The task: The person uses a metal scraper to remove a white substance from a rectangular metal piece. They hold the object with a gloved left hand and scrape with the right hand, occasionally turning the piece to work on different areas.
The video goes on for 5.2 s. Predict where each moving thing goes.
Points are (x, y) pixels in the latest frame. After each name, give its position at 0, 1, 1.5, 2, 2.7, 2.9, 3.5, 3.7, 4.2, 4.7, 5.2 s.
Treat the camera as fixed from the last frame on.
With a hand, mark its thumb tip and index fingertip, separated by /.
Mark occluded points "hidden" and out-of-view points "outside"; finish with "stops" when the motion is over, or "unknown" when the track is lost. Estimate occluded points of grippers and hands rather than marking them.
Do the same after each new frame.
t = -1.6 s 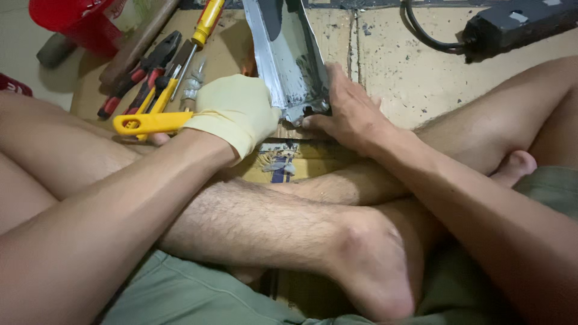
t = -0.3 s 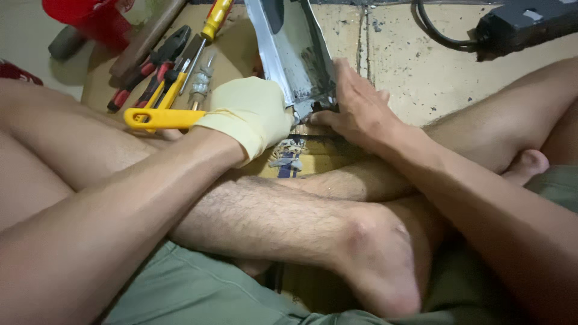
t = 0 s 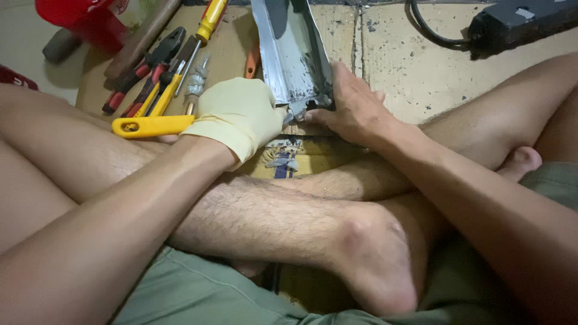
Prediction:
yellow-handled scraper: (181, 124) (184, 118) (185, 118) (187, 121) (165, 110) (158, 106) (177, 105) (184, 99) (199, 102) (201, 106) (197, 105)
gray painted metal piece: (294, 51) (293, 44) (295, 47) (293, 50) (289, 48) (286, 44) (310, 65) (301, 65) (297, 68) (293, 68) (292, 66)
left hand: (280, 109)/(263, 117) (279, 101)/(283, 99) (278, 102)/(282, 103) (284, 99)/(283, 102) (267, 95)/(270, 98) (264, 89)/(250, 100) (276, 95)/(273, 101) (279, 99)/(272, 101) (294, 113)/(292, 120) (289, 105)/(281, 111) (287, 108)/(279, 114)
right hand: (313, 116)/(328, 78) (302, 118)/(328, 74) (303, 117)/(329, 73) (302, 117)/(326, 70) (302, 82)/(323, 81) (305, 67)/(325, 54) (333, 95)/(342, 79) (324, 95)/(331, 75) (328, 90)/(328, 64) (327, 90)/(326, 88) (327, 91)/(325, 95)

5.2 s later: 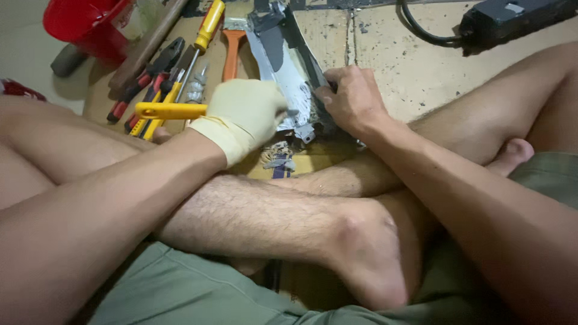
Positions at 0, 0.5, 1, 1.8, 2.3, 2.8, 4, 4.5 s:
yellow-handled scraper: (196, 111) (193, 109) (193, 111) (195, 114) (195, 111) (200, 101) (215, 68) (220, 63)
gray painted metal piece: (287, 70) (285, 73) (283, 77) (284, 76) (287, 73) (286, 70) (289, 59) (294, 57)
left hand: (283, 111)/(276, 117) (280, 113)/(271, 118) (276, 113)/(271, 122) (280, 118)/(273, 124) (280, 120)/(271, 123) (277, 106)/(275, 119) (294, 101)/(284, 106) (288, 89)/(279, 108)
right hand: (323, 93)/(321, 96) (325, 90)/(323, 100) (324, 91)/(323, 95) (325, 91)/(323, 93) (321, 92)/(321, 91) (320, 93)/(320, 89) (322, 91)/(322, 83) (323, 90)/(323, 85)

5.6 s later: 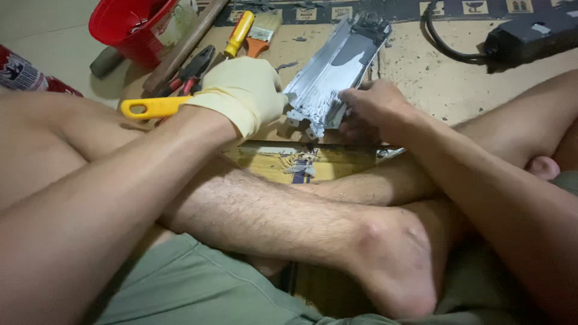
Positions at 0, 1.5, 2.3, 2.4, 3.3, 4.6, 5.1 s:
yellow-handled scraper: (177, 106) (227, 139) (209, 122) (205, 120) (213, 67) (254, 28) (235, 46)
gray painted metal piece: (336, 74) (346, 80) (355, 82) (354, 81) (357, 97) (359, 96) (369, 94)
left hand: (287, 97)/(277, 107) (313, 131)/(302, 133) (284, 104)/(284, 103) (289, 104)/(281, 104) (279, 83)/(275, 88) (294, 94)/(283, 92) (291, 102)/(279, 96)
right hand: (340, 95)/(342, 105) (356, 89)/(362, 104) (330, 104)/(344, 142) (342, 100)/(369, 134) (310, 133)/(329, 76) (317, 143)/(323, 72) (303, 111)/(352, 75)

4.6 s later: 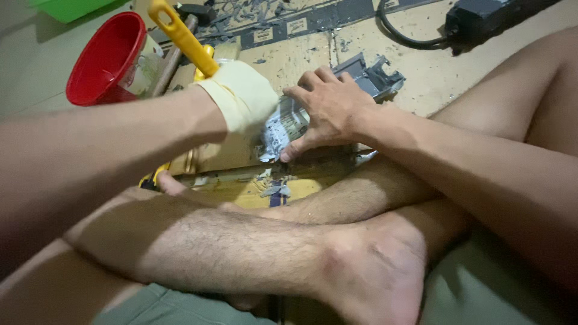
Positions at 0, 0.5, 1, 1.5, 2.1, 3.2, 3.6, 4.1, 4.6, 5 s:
yellow-handled scraper: (206, 65) (190, 87) (175, 108) (159, 130) (168, 131) (164, 164) (165, 162) (156, 154) (148, 154) (157, 156)
gray painted metal piece: (321, 108) (333, 103) (326, 98) (324, 109) (325, 106) (322, 105) stops
left hand: (259, 118)/(250, 117) (256, 127)/(246, 123) (247, 135)/(259, 122) (250, 116)/(237, 123) (236, 113)/(240, 118) (227, 135)/(234, 134) (223, 133)/(234, 131) (232, 132)/(226, 134) (225, 130)/(220, 131) (236, 136)/(235, 133)
right hand: (285, 164)/(284, 90) (269, 134)/(315, 87) (291, 115)/(314, 74) (280, 141)/(298, 91) (281, 141)/(299, 89) (279, 138)/(301, 89) (281, 136)/(301, 88) (280, 137)/(301, 88) (282, 137)/(298, 81) (282, 139)/(302, 90)

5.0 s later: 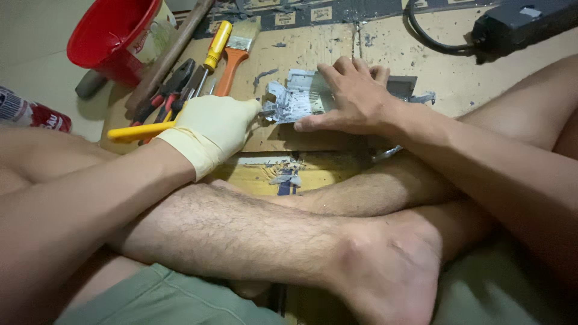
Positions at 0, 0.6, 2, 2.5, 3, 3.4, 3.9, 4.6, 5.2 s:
yellow-handled scraper: (164, 129) (170, 133) (156, 126) (154, 125) (169, 140) (164, 136) (167, 139) (174, 147) (167, 143)
left hand: (249, 120)/(248, 116) (242, 121)/(247, 123) (241, 121)/(241, 114) (255, 126)/(243, 121) (242, 127)/(249, 129) (233, 118)/(241, 120) (243, 126)/(249, 127) (249, 127)/(253, 136) (238, 113)/(247, 117)

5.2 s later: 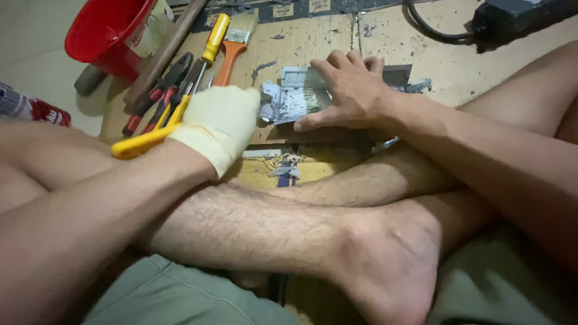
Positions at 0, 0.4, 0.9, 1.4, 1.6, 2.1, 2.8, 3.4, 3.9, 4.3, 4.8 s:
yellow-handled scraper: (166, 135) (172, 135) (178, 141) (178, 137) (179, 138) (180, 143) (162, 138) (183, 141) (182, 147) (176, 139) (190, 143)
left hand: (237, 105)/(246, 109) (244, 108)/(250, 117) (254, 119)/(256, 124) (247, 110)/(253, 118) (257, 116)/(254, 120) (251, 119)/(254, 125) (238, 108)/(245, 113) (252, 110)/(258, 116) (249, 115)/(257, 121) (253, 108)/(257, 115) (264, 119)/(268, 122)

